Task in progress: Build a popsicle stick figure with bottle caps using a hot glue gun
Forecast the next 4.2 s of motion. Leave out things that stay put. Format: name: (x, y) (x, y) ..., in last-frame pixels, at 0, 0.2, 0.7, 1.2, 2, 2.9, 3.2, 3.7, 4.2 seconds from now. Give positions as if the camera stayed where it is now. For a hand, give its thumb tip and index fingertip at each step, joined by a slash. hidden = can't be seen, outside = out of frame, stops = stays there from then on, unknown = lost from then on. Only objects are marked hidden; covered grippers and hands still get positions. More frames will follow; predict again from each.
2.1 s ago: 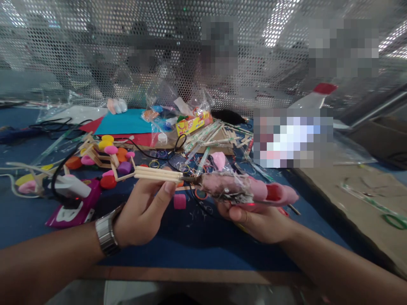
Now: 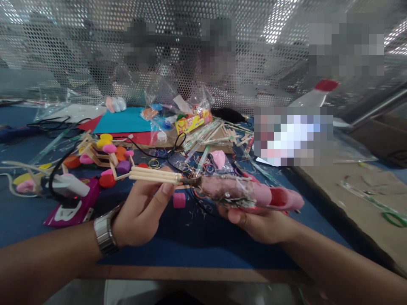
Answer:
pink hot glue gun: (247, 191) (247, 192) (247, 200) (246, 177) (235, 165) (234, 166) (236, 166) (242, 162) (243, 165)
L-shaped wooden stick assembly: (156, 175) (155, 175) (154, 174) (146, 154) (162, 155) (156, 158) stops
joined orange bottle caps: (178, 182) (178, 182) (178, 182) (178, 182) (177, 179) (196, 189) (199, 186) (205, 180) (202, 186)
left hand: (171, 182)/(169, 202) (171, 181)/(168, 203) (173, 183)/(172, 205) (161, 159)/(163, 183) (173, 180)/(169, 177) (190, 186)/(173, 185) (189, 180)/(174, 185) (182, 174)/(182, 189) (191, 193)/(178, 189)
right hand: (230, 215)/(214, 219) (228, 216)/(211, 220) (216, 215)/(209, 212) (216, 187)/(206, 186) (214, 175)/(214, 183) (196, 203)/(205, 181) (197, 196)/(207, 180) (206, 191)/(215, 175) (202, 200)/(215, 178)

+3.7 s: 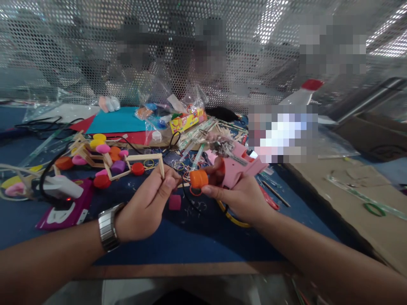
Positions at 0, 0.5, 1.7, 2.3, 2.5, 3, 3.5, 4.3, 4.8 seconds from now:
pink hot glue gun: (234, 160) (235, 163) (251, 159) (245, 163) (243, 165) (242, 167) (241, 168) (240, 168) (239, 162)
L-shaped wooden stick assembly: (151, 158) (151, 157) (168, 163) (183, 174) (184, 175) (187, 179) (189, 185) (191, 186) (193, 189)
joined orange bottle caps: (199, 179) (196, 184) (205, 175) (201, 183) (200, 185) (201, 187) (202, 192) (202, 191) (203, 184)
left hand: (176, 173)/(177, 188) (186, 191)/(172, 188) (167, 176)/(172, 183) (180, 184)/(163, 208) (180, 185)/(167, 208) (182, 189)/(165, 210) (181, 194)/(165, 210) (180, 196)/(165, 207) (185, 186)/(174, 206)
right hand: (199, 189)/(208, 173) (196, 198)/(209, 176) (209, 179)/(221, 174) (207, 187)/(218, 179) (206, 187)/(216, 179) (205, 191)/(215, 180) (205, 196)/(214, 182) (201, 202)/(211, 184) (202, 199)/(218, 177)

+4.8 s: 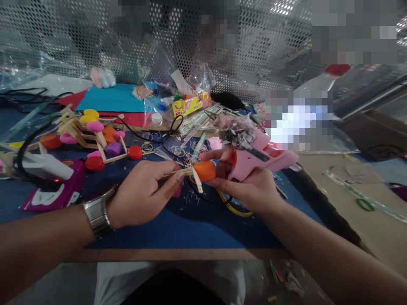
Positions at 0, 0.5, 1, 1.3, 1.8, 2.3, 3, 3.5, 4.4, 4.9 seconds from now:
pink hot glue gun: (249, 148) (239, 145) (249, 135) (253, 127) (236, 134) (231, 135) stops
L-shaped wooden stick assembly: (194, 175) (193, 183) (208, 175) (227, 163) (217, 162) (213, 162) (212, 162) (214, 162) (211, 164) (210, 162)
joined orange bottle caps: (205, 171) (203, 169) (219, 154) (227, 151) (210, 152) (207, 153) stops
left hand: (186, 172)/(172, 192) (192, 190)/(188, 210) (222, 181)/(213, 198) (256, 170)/(231, 191) (236, 169)/(225, 189) (223, 166)/(224, 188) (222, 169)/(221, 187) (226, 170)/(221, 188) (213, 168)/(221, 191) (214, 167)/(219, 189)
right hand: (204, 186)/(222, 164) (207, 184)/(214, 162) (231, 165)/(224, 148) (236, 155)/(228, 142) (216, 159)/(212, 147) (212, 159)/(210, 147) (209, 161)/(208, 147) (207, 156)/(209, 146) (212, 161)/(209, 150) (209, 161)/(209, 149)

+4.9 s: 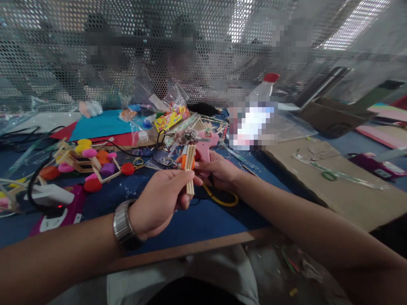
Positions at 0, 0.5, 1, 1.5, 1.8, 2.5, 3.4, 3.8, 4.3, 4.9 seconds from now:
pink hot glue gun: (202, 143) (201, 143) (201, 143) (203, 144) (202, 144) (206, 142) (202, 146) (207, 143) (214, 139) (213, 145)
L-shaped wooden stick assembly: (189, 167) (189, 167) (189, 167) (188, 167) (188, 166) (185, 165) (181, 161) (185, 171) (183, 156) (180, 157)
joined orange bottle caps: (186, 162) (186, 162) (185, 162) (185, 161) (186, 161) (183, 154) (183, 158) (189, 156) (197, 153) (193, 164)
left hand: (194, 170)/(199, 187) (194, 170)/(200, 186) (194, 169)/(200, 185) (193, 169)/(198, 185) (194, 169)/(199, 186) (195, 167)/(194, 183) (192, 166)/(180, 187) (197, 171)/(190, 192) (186, 160)/(186, 177) (179, 166)/(176, 166)
right hand: (189, 166)/(190, 156) (188, 167)/(190, 157) (188, 168)/(190, 157) (190, 163)/(191, 154) (189, 163)/(191, 155) (192, 157)/(194, 151) (186, 159)/(189, 156) unknown

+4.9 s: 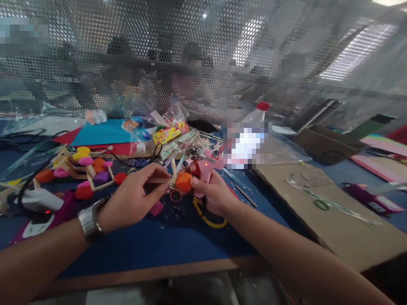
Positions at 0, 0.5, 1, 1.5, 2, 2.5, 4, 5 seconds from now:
pink hot glue gun: (205, 166) (207, 177) (212, 178) (212, 179) (212, 175) (211, 168) (213, 178) (212, 178)
L-shaped wooden stick assembly: (173, 174) (171, 172) (175, 174) (174, 176) (173, 176) (176, 173) (179, 199) (179, 198)
joined orange bottle caps: (184, 182) (174, 191) (177, 195) (176, 197) (175, 196) (185, 187) (186, 195) (186, 194)
left hand: (171, 183)/(169, 182) (168, 185)/(171, 188) (171, 190)/(174, 191) (170, 192)/(173, 193) (173, 193)/(174, 193) (163, 185)/(171, 186) (174, 197)/(175, 200) (175, 196)/(172, 201)
right hand: (190, 182)/(189, 172) (180, 209)/(189, 186) (178, 209)/(191, 195) (175, 211)/(188, 199) (178, 207)/(187, 186) (189, 197)/(191, 176) (178, 206)/(185, 195) (177, 204)/(185, 193)

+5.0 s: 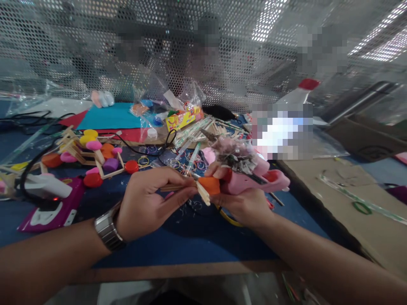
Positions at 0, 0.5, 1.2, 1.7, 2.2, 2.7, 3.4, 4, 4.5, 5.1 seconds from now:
pink hot glue gun: (245, 169) (244, 155) (227, 151) (224, 157) (226, 157) (226, 157) (227, 159) stops
L-shaped wooden stick assembly: (202, 191) (188, 178) (201, 179) (202, 181) (206, 180) (206, 179) (202, 187) stops
joined orange bottle caps: (209, 186) (204, 176) (202, 171) (196, 173) (198, 171) (196, 172) (195, 176) stops
left hand: (196, 188)/(192, 193) (192, 177)/(187, 177) (202, 217)/(209, 196) (211, 228)/(217, 204) (208, 236)/(225, 198) (211, 237)/(227, 200) (203, 209)/(219, 202) (203, 208)/(216, 203) (203, 209)/(215, 203) (203, 211)/(218, 204)
right hand: (200, 198)/(206, 185) (210, 187)/(217, 166) (209, 171)/(207, 164) (203, 181)/(200, 166) (203, 187)/(197, 179) (201, 186)/(193, 165) (198, 192)/(194, 168) stops

